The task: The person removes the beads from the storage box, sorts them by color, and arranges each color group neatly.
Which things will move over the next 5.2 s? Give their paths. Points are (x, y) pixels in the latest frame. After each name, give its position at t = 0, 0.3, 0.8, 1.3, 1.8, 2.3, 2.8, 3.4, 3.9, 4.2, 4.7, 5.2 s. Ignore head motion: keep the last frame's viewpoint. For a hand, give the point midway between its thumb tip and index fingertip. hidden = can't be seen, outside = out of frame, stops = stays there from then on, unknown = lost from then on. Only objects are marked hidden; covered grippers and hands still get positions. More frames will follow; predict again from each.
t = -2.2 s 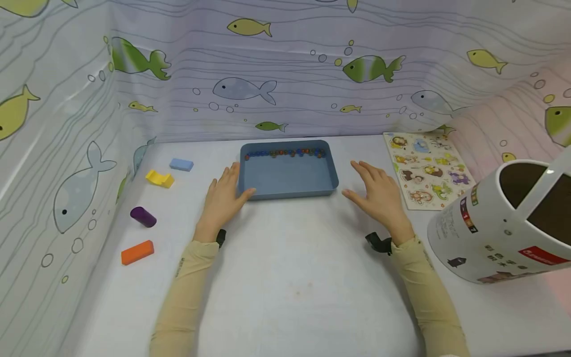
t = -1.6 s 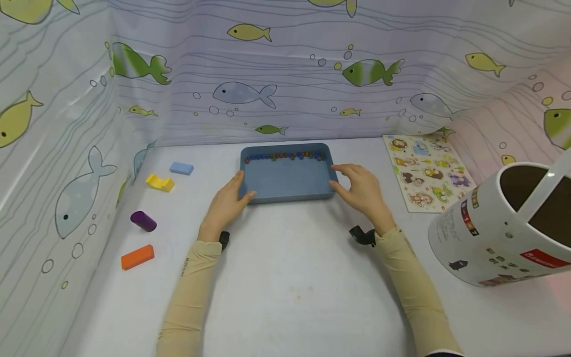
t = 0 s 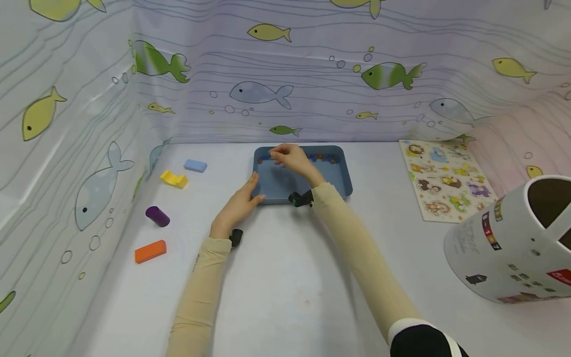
amber glass bead: (260, 161) (260, 161) (260, 161) (261, 164) (262, 167) (263, 170) (260, 184) (250, 224) stops
right hand: (265, 153) (259, 155) (255, 158) (253, 165) (253, 167) (258, 169) (255, 185) (243, 226) (243, 225) (255, 201) (264, 159) (261, 157)

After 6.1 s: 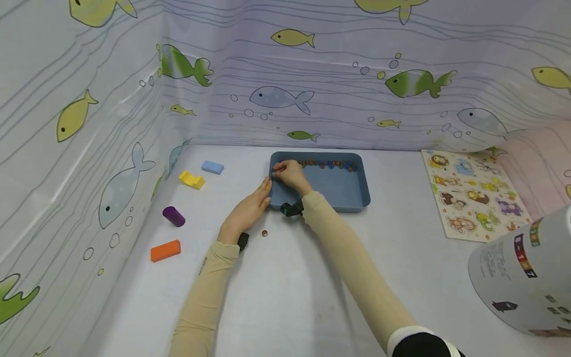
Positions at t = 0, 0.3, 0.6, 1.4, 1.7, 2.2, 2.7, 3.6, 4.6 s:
blue glass bead: hidden hidden (277, 170) (272, 228) (265, 251) stops
right hand: (268, 172) (267, 169) (269, 169) (260, 235) (258, 255) (256, 255) (280, 177) (276, 161) (270, 172)

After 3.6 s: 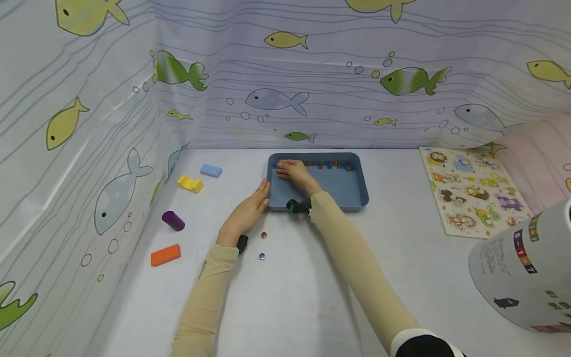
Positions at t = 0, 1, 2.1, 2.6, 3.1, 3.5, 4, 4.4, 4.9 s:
blue glass bead: (275, 166) hidden (277, 202) (273, 257) stops
right hand: (273, 163) (267, 174) (271, 201) (269, 261) (267, 261) (268, 253) (286, 160) (282, 155) (279, 161)

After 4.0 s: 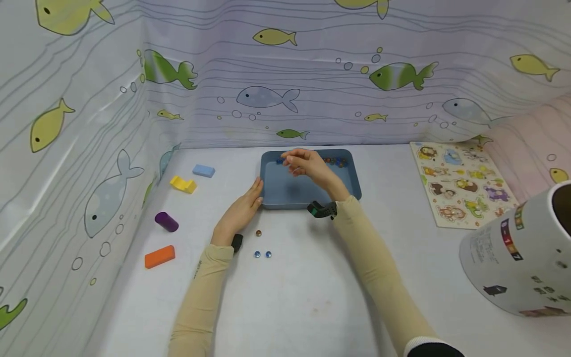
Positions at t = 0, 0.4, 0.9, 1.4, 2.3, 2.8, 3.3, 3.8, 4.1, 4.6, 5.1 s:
blue glass bead: hidden hidden hidden hidden (272, 170) (274, 187) (278, 212) (282, 249) (280, 255) stops
right hand: (278, 158) (274, 153) (271, 160) (268, 170) (265, 169) (264, 184) (270, 211) (275, 254) (274, 259) (273, 259) (275, 210)

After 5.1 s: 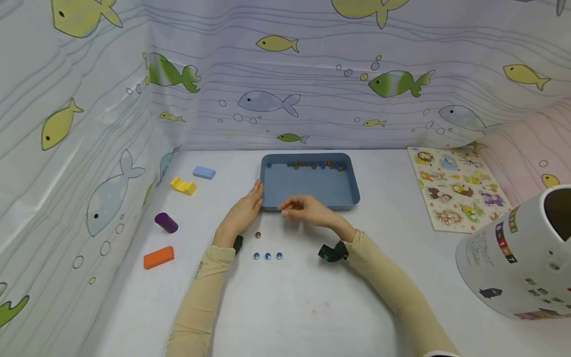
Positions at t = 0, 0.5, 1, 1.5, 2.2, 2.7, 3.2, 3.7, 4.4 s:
blue glass bead: (269, 166) (269, 166) (269, 166) (269, 166) (265, 179) (269, 174) (282, 180) (286, 209) (292, 254)
right hand: (276, 212) (271, 167) (264, 166) (267, 163) (260, 180) (262, 172) (274, 175) (280, 208) (284, 256)

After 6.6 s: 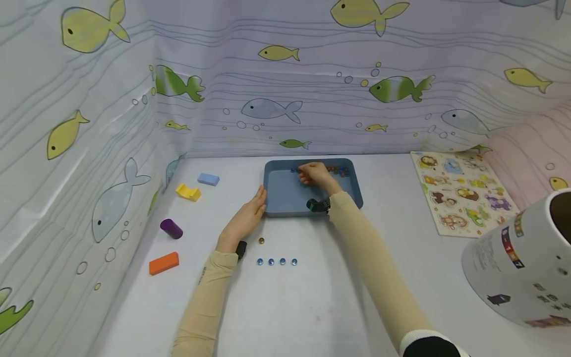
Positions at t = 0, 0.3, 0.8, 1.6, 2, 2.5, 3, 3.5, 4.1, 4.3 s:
amber glass bead: hidden hidden hidden hidden (270, 179) (276, 193) (271, 237) (271, 242) stops
right hand: (295, 168) (294, 172) (287, 176) (268, 175) (264, 181) (270, 194) (268, 239) (264, 244) (273, 214) (280, 189)

